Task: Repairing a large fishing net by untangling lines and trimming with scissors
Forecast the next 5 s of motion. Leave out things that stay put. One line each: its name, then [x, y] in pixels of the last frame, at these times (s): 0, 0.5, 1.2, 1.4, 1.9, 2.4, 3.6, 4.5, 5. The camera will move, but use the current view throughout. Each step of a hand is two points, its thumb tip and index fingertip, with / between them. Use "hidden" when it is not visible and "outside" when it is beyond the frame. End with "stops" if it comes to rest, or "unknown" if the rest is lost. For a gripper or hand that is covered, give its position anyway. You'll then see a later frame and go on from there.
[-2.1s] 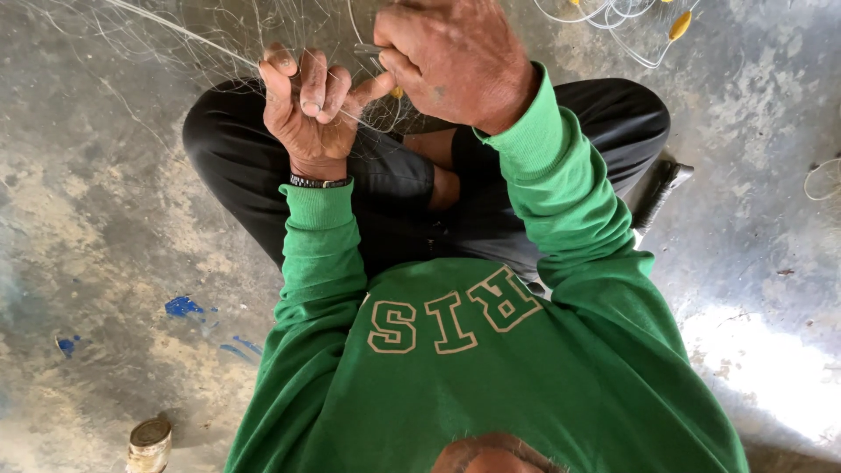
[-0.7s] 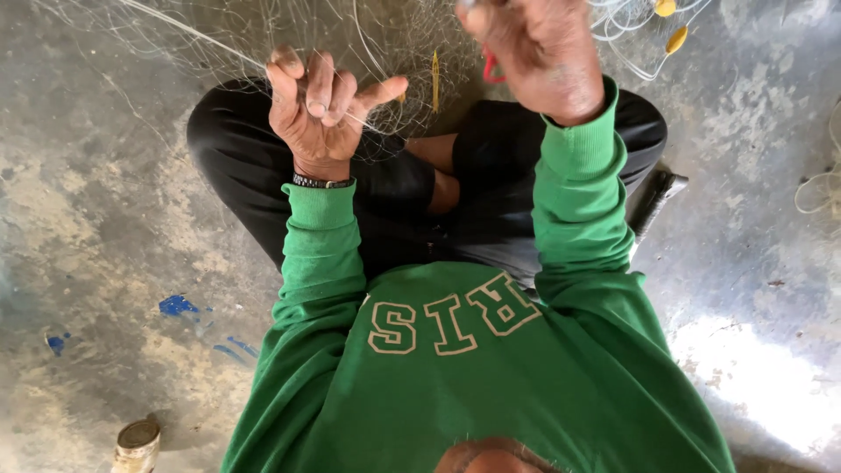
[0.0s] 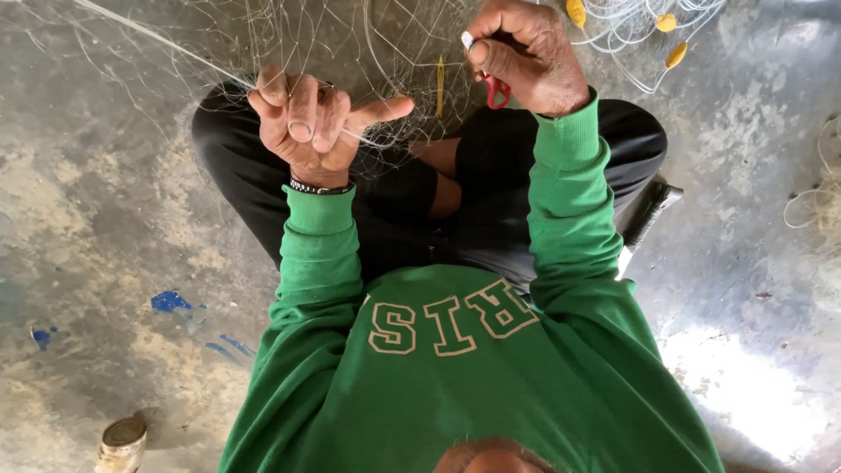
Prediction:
red-handled scissors: [489, 76] [492, 88] [615, 67] [575, 130] [519, 156] [478, 178] [379, 147] stops
clear fishing net with white edge line: [315, 59] [320, 70] [315, 70] [327, 68] [335, 62] [332, 68] [325, 59] [335, 54] [334, 55]
left hand: [254, 95]/[270, 99] [265, 104]/[290, 109] [256, 93]/[280, 98] [257, 86]/[279, 90] [268, 85]/[284, 94] [263, 85]/[287, 96] [279, 92]/[304, 93] stops
right hand: [469, 49]/[472, 56] [484, 60]/[476, 66] [685, 38]/[680, 13] [632, 74]/[587, 77] [535, 124]/[523, 137] [476, 161]/[470, 171] [363, 100]/[355, 124] [363, 109]/[361, 124] [364, 109]/[360, 126]

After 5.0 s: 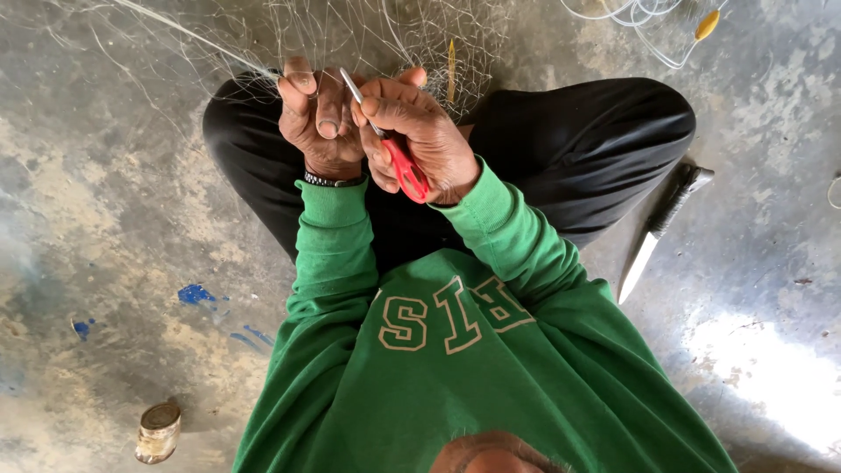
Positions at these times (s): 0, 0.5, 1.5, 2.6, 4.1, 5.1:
red-handled scissors: [388, 139] [382, 141] [411, 56] [384, 44] [401, 88] [432, 110]
clear fishing net with white edge line: [335, 46] [335, 46] [330, 53] [312, 50] [308, 47] [302, 45]
left hand: [285, 86]/[308, 86] [290, 84]/[311, 88] [287, 86]/[307, 90] [292, 78]/[309, 84] stops
right hand: [365, 102]/[362, 119] [361, 105]/[364, 120] [431, 54]/[445, 74] [420, 42]/[424, 57] [373, 47]/[380, 63] [393, 88]/[412, 87]

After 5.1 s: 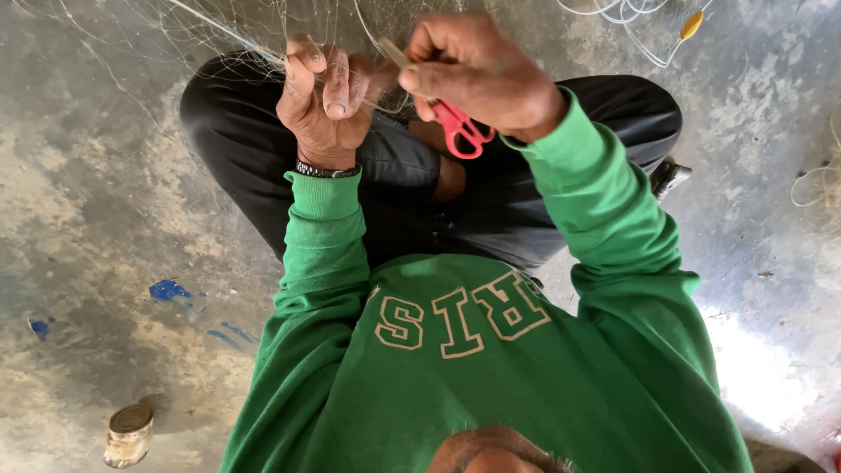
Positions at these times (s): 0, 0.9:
red-handled scissors: [438, 105] [437, 145]
clear fishing net with white edge line: [302, 32] [332, 36]
left hand: [295, 62]/[315, 70] [278, 68]/[303, 74]
right hand: [399, 81]/[417, 81] [412, 115]/[430, 128]

